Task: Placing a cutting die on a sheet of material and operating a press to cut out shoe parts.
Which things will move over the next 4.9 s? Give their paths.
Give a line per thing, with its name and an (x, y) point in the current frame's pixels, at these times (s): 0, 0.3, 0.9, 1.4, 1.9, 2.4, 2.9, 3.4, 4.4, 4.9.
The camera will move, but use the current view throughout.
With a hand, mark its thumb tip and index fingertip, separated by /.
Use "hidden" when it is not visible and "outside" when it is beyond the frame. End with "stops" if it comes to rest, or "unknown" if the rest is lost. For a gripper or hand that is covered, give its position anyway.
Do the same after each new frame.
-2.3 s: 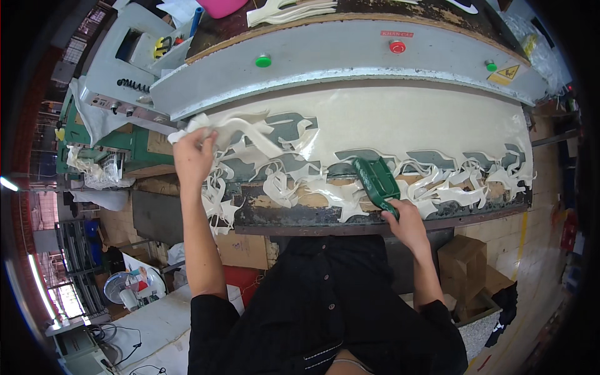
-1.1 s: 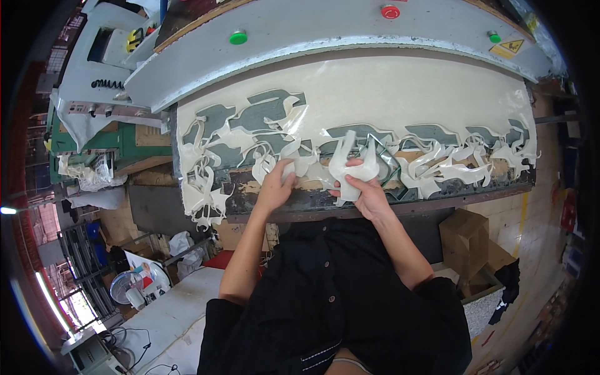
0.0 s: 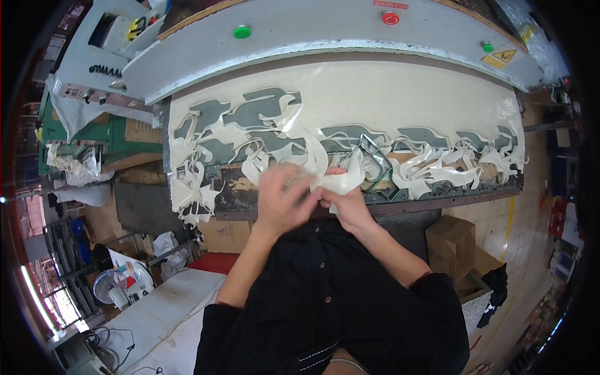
bunch of white forked cut pieces: (334, 178) (340, 179) (339, 182) (340, 180) (338, 166) (352, 130) (285, 102) (326, 60) outside outside
left hand: (307, 186)/(309, 168) (306, 198)/(311, 182) (298, 165)/(300, 154) (328, 213)/(340, 203) (335, 217)/(337, 202) (331, 160)/(326, 150) (283, 100)/(276, 89) (297, 33)/(303, 22) outside outside
right hand: (318, 191)/(325, 173) (324, 192)/(334, 171) (346, 174)/(331, 169) (352, 176)/(325, 176) (331, 182)/(325, 167) (358, 143)/(345, 115) (338, 143)/(375, 114) (332, 63)/(325, 40) outside outside

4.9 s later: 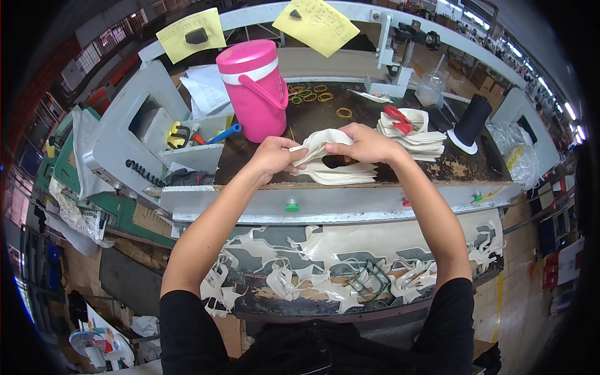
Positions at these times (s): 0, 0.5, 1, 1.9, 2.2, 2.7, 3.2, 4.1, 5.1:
green metal cutting die: (369, 281) (369, 281) (369, 281) (369, 281) (369, 281) (369, 281) (369, 281) (369, 281) (366, 252)
sliding press cutting bed: (323, 307) (323, 307) (323, 307) (323, 307) (323, 307) (323, 307) (323, 307) (363, 296) (346, 316)
cream sheet with cutouts: (352, 247) (352, 247) (352, 247) (352, 247) (352, 247) (352, 247) (352, 247) (371, 241) (343, 264)
left hand: (308, 151)/(304, 152) (312, 159)/(303, 148) (305, 167)/(308, 143) (295, 149)/(296, 142) (310, 166)/(313, 155) (299, 164)/(300, 154) (222, 147)/(220, 126) outside/(437, 371) (356, 275)/(367, 251)
right hand: (324, 152)/(331, 151) (345, 184)/(344, 159) (342, 172)/(338, 168) (331, 178)/(323, 165) (338, 168)/(325, 155) (343, 182)/(334, 161) (327, 202)/(324, 164) (380, 299)/(392, 289) (404, 251)/(403, 252)

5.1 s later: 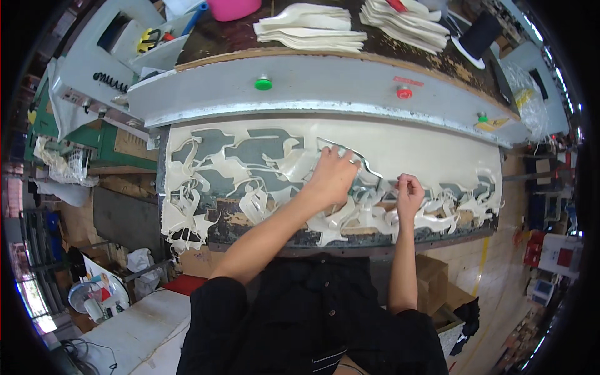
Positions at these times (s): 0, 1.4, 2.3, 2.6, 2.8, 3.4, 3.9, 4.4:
green metal cutting die: (353, 169) (330, 151) (329, 143) (333, 156) (332, 157) (326, 163) stops
left hand: (341, 195)/(355, 167) (326, 170)/(328, 184) (314, 170)/(304, 145) (313, 174)/(307, 150) (302, 178)/(291, 159) (301, 185)/(291, 166) stops
right hand: (398, 176)/(397, 177) (344, 172)/(345, 151) (345, 202)/(353, 186) (353, 179)/(360, 159) (350, 177)/(353, 161) (344, 182)/(346, 167) (340, 182)/(349, 164) (342, 184)/(350, 165)

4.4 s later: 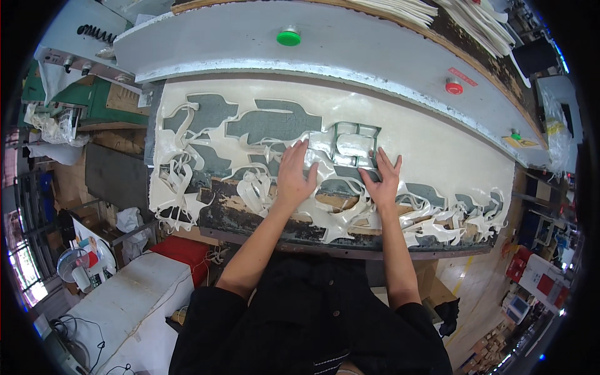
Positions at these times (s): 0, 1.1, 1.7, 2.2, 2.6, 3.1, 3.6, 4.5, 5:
green metal cutting die: (347, 146) (348, 150) (353, 139) (353, 139) (353, 139) (352, 141) (348, 147) (346, 134) (362, 146)
sliding press cutting bed: (333, 245) (333, 245) (338, 240) (339, 231) (332, 232) (335, 237) (335, 237) (335, 237) (337, 226)
cream sheet with cutouts: (337, 162) (337, 162) (337, 162) (355, 157) (353, 155) (339, 158) (339, 158) (339, 158) (356, 155)
left hand: (315, 163)/(305, 141) (314, 169)/(304, 148) (295, 141)/(284, 126) (275, 104)/(251, 101) (303, 145)/(292, 137) (322, 166)/(308, 140) (320, 172)/(306, 148) (315, 165)/(299, 141) (277, 102)/(257, 99)
right hand: (361, 170)/(375, 151) (364, 179)/(375, 158) (358, 230)/(367, 218) (345, 248)/(352, 234) (347, 247)/(354, 235) (367, 167)/(376, 150) (366, 175)/(370, 160) (363, 169)/(375, 153) (343, 243)/(348, 228)

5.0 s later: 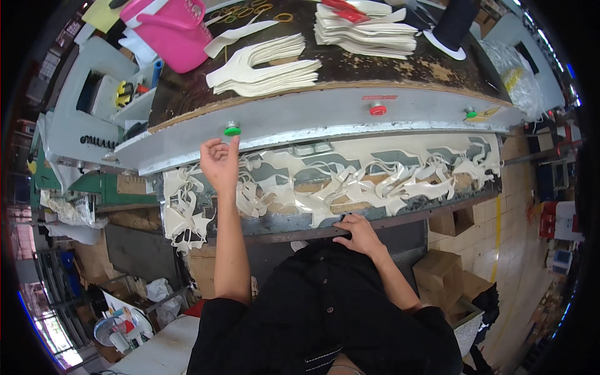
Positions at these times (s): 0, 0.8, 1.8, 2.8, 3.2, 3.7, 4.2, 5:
green metal cutting die: (309, 148) hidden (305, 180) (328, 177) stops
sliding press cutting bed: (323, 226) (322, 224) (332, 271) stops
cream sheet with cutouts: (328, 167) (329, 171) (329, 197) stops
left hand: (236, 137)/(224, 140) (306, 238)/(298, 227) (323, 197)/(321, 185) (315, 170)/(306, 174) (307, 200)/(299, 190) stops
right hand: (336, 241)/(336, 226) (338, 236)/(341, 222) (340, 176)/(343, 171) (346, 186)/(345, 166) (347, 182)/(351, 162) (352, 185)/(355, 166) stops

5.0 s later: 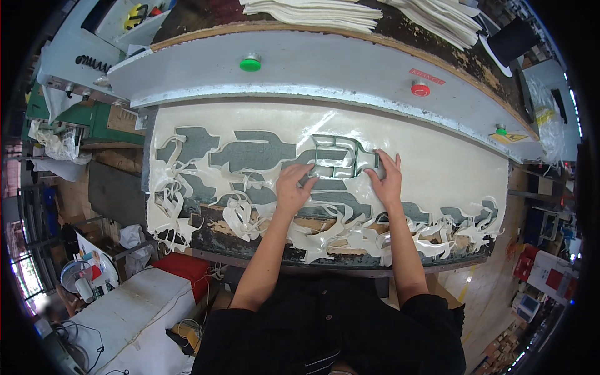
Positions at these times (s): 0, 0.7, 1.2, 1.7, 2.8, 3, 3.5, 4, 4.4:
green metal cutting die: (343, 157) (350, 165) hidden hidden (342, 152) (347, 150) (302, 181) (339, 224) (324, 231)
sliding press cutting bed: (323, 265) (327, 268) (332, 283) (331, 297) (385, 284) stops
cream sheet with cutouts: (335, 180) (349, 173) (354, 198) (354, 203) (369, 180) stops
left hand: (316, 179)/(312, 165) (252, 138)/(238, 121) (256, 159)/(241, 172) (303, 249)/(299, 240) (374, 164)/(378, 146) (370, 165)/(374, 144) (299, 201)/(295, 163) (325, 291)/(331, 277) (312, 266)/(314, 252)
right hand: (368, 170)/(377, 150) (335, 261)/(337, 252) (329, 263)/(337, 249) (333, 260)/(342, 249) (386, 167)/(389, 165) (381, 167)/(384, 166) (328, 219)/(347, 184) (357, 219)/(330, 202) (332, 248)/(327, 213)

